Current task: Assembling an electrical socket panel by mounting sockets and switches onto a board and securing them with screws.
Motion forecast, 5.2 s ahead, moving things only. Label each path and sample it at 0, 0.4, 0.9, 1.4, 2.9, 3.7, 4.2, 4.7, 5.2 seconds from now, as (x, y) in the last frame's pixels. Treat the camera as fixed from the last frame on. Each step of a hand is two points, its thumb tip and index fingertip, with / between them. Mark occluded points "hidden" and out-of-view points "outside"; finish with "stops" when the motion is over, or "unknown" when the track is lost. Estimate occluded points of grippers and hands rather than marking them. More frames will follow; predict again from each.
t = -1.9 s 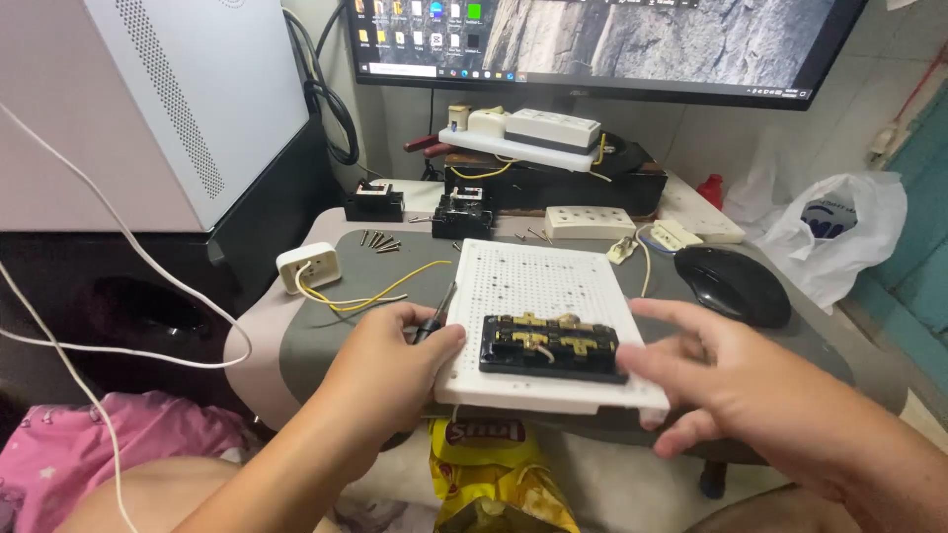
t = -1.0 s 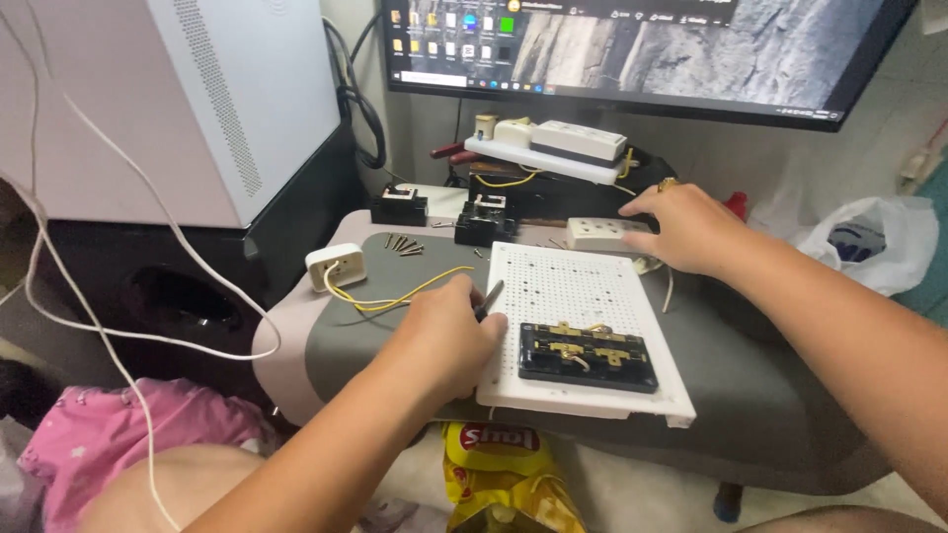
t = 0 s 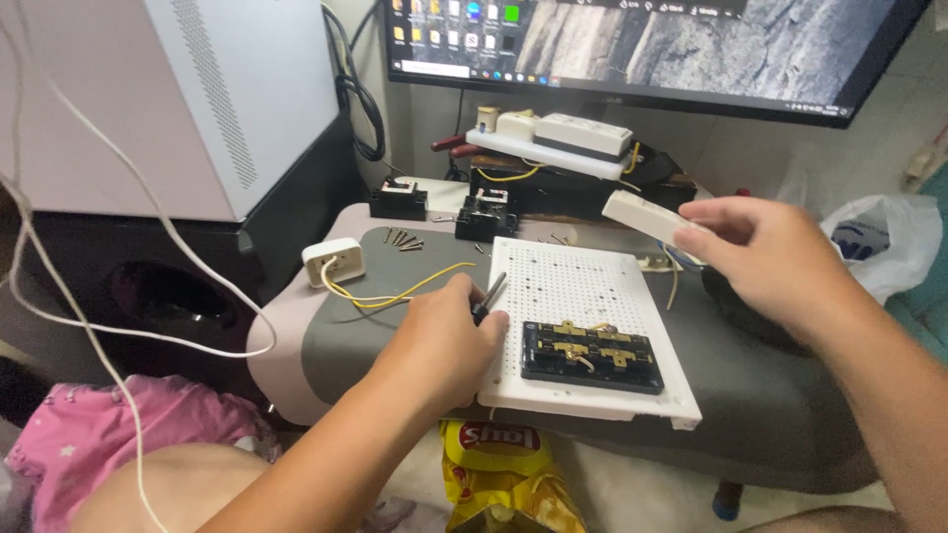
white three-outlet socket cover: (652, 221) (594, 325) (595, 344) (588, 346) (594, 342) stops
black screwdriver: (483, 306) (482, 307) (476, 310) (492, 293) (464, 238) (577, 301) (558, 239) (553, 247) (586, 257)
left hand: (498, 313)/(481, 311) (498, 311)/(483, 313) (498, 312)/(485, 316) (558, 321)/(539, 285) (460, 256)/(451, 263) (562, 326)/(568, 336) (549, 273)/(559, 246) (575, 229)/(567, 222) (592, 235)/(608, 204)
right hand: (681, 235)/(679, 220) (621, 356)/(610, 305) (622, 383)/(604, 328) (573, 372)/(567, 316) (575, 376)/(565, 314) (573, 379)/(576, 317) (575, 378)/(566, 313) (578, 375)/(569, 312) (577, 379)/(574, 311)

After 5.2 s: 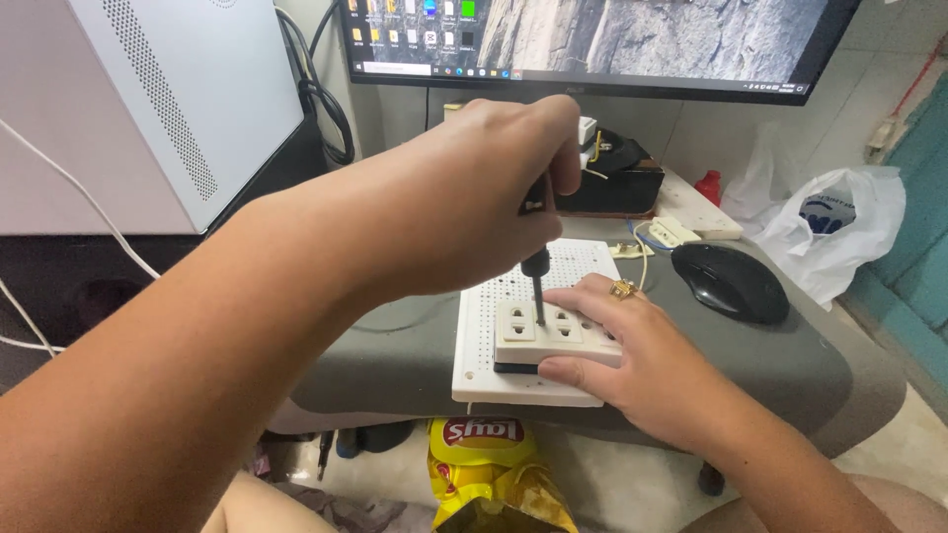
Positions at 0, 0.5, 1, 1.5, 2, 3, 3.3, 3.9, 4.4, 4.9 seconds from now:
black screwdriver: (535, 246) (570, 244) (571, 239) (558, 222) (549, 235) (530, 236) (536, 238) (548, 242) stops
left hand: (538, 223)/(552, 192) (616, 216)/(603, 152) (588, 194)/(625, 146) (599, 182)/(600, 154) (576, 188)/(597, 149) (555, 184)/(580, 141) (558, 192)/(584, 134) (591, 193)/(607, 133) (563, 199)/(604, 131) (570, 199)/(618, 140)

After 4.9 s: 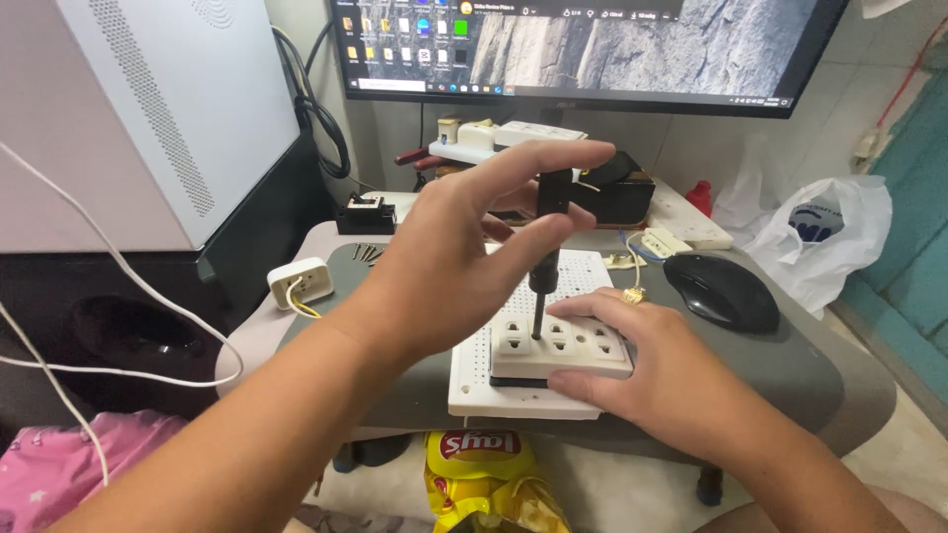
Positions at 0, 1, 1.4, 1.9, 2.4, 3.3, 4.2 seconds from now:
black screwdriver: (547, 256) (548, 257) (549, 258) (529, 247) (443, 241) (524, 186) (526, 254)
left hand: (564, 218)/(609, 162) (579, 223)/(621, 164) (573, 218)/(623, 165) (554, 212)/(589, 137) (430, 184)/(429, 138) (499, 233)/(515, 226) (593, 309)/(575, 343)
right hand: (552, 383)/(547, 320) (547, 383)/(545, 316) (547, 384)/(545, 316) (548, 388)/(542, 310) (551, 377)/(543, 313) (562, 381)/(557, 305) (597, 333)/(595, 319)

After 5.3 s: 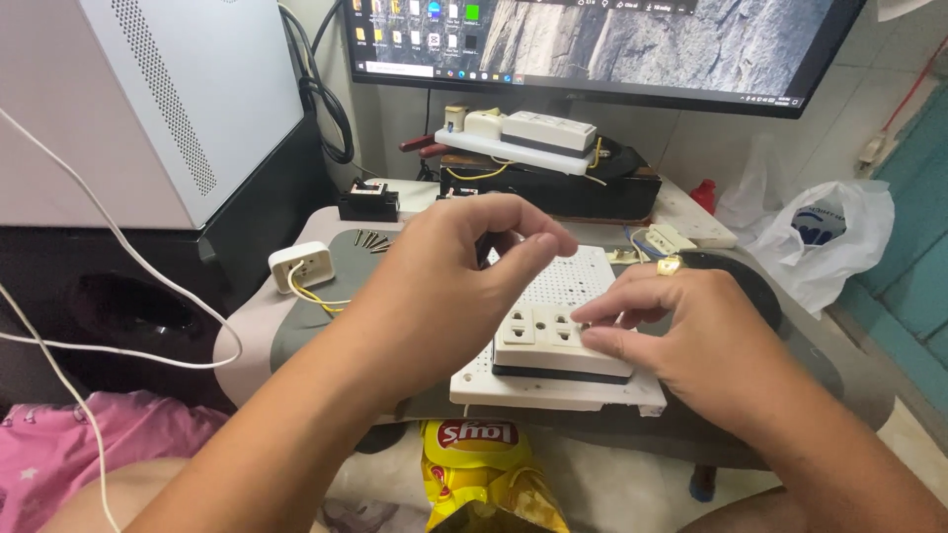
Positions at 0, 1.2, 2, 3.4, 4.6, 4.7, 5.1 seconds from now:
white three-outlet socket cover: (561, 336) (574, 339) (580, 339) (568, 339) (584, 340) (585, 339) (599, 342)
black screwdriver: (489, 249) (622, 201) (644, 206) (618, 248) hidden hidden hidden
left hand: (556, 235)/(573, 265) (648, 172)/(651, 139) (688, 201)/(702, 176) (651, 195)/(692, 163) (641, 162)/(638, 196) (634, 165)/(635, 205) (640, 141)/(657, 172)
right hand: (582, 340)/(570, 324) (568, 370)/(580, 323) (566, 369)/(575, 331) (567, 371)/(569, 317) (568, 369)/(592, 350) (570, 368)/(571, 316) (581, 366)/(583, 343)

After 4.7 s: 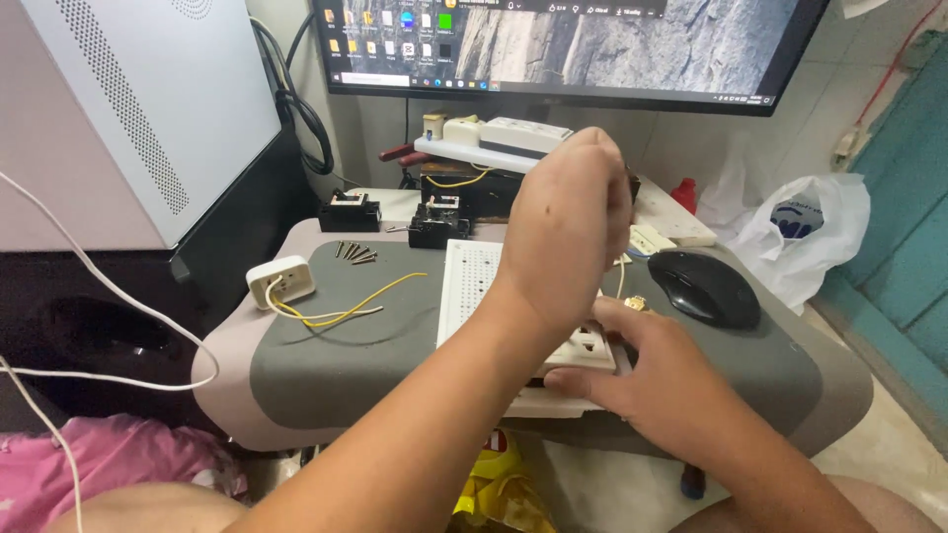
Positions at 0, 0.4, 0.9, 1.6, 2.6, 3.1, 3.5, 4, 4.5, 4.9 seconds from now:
black screwdriver: hidden hidden hidden (580, 276) (580, 288) (575, 291) (567, 286) (558, 280) (548, 273) (585, 178)
left hand: (596, 174)/(599, 214) (603, 150)/(622, 179) (565, 124)/(575, 189) (642, 131)/(624, 197) (675, 138)/(610, 196) (641, 147)/(609, 192) (595, 153)/(587, 221) (612, 152)/(605, 210) (528, 127)/(557, 204) (625, 130)/(605, 196)
right hand: (549, 375)/(550, 323) (561, 373)/(563, 349) (554, 376)/(546, 326) (547, 377)/(555, 323) (549, 376)/(548, 324) (546, 376)/(551, 323) (547, 376)/(546, 346) (551, 372)/(552, 351) (547, 382)/(571, 305) (564, 398)/(595, 323)

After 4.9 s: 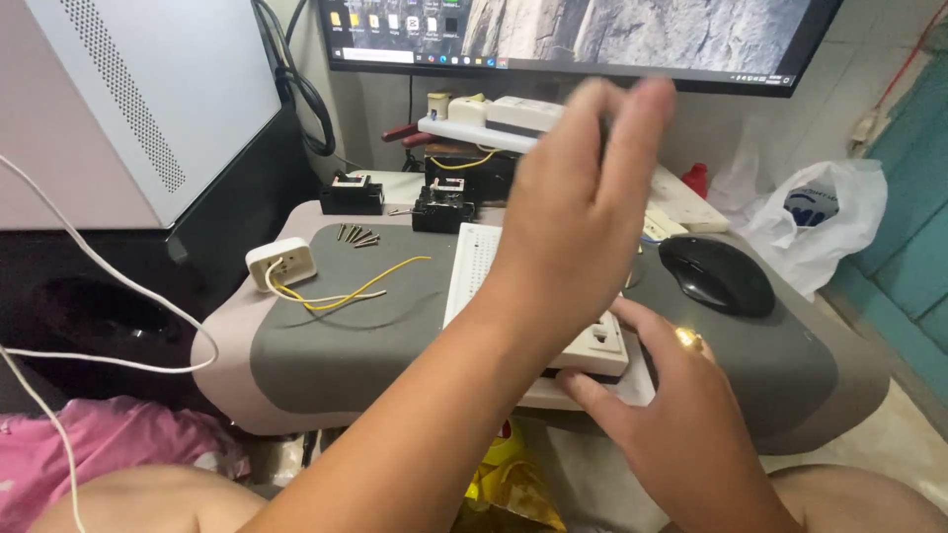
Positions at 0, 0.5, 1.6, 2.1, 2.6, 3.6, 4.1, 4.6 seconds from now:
white perforated board with black socket base: (539, 317) (555, 345) (545, 325) (557, 322) (542, 319) stops
white three-outlet socket cover: (572, 341) (595, 367) (589, 343) (600, 343) (556, 338) stops
black screwdriver: (604, 148) (404, 256) hidden (444, 235) stops
white switch with yellow and white wires: (280, 264) (280, 264) (280, 264) (280, 264) (280, 264) (280, 264) (293, 262) (306, 200)
left hand: (651, 92)/(625, 167) (390, 159)/(407, 171) (426, 281)/(447, 277) (551, 448)/(592, 340) (473, 421)/(534, 319) (507, 427)/(529, 295) (279, 266)/(268, 220) (310, 199)/(317, 189)
right hand: (573, 382)/(605, 306) (648, 403)/(621, 332) (552, 398)/(576, 295) (905, 357)/(883, 339) unknown

